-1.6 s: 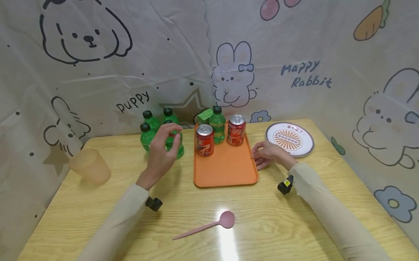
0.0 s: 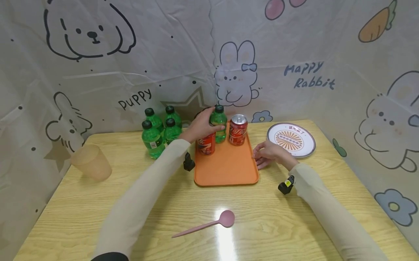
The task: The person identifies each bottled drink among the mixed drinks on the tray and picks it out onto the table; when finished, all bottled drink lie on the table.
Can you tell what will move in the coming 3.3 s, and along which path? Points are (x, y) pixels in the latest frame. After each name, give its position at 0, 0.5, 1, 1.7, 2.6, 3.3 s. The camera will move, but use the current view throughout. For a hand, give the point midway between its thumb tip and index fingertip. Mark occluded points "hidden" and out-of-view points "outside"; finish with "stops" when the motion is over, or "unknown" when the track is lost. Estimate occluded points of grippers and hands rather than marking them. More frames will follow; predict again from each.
green soda bottle with black cap: (219, 123) (223, 127) (236, 148) (236, 157) (177, 159) (161, 154)
left hand: (219, 116) (223, 120) (237, 143) (237, 153) (179, 153) (164, 150)

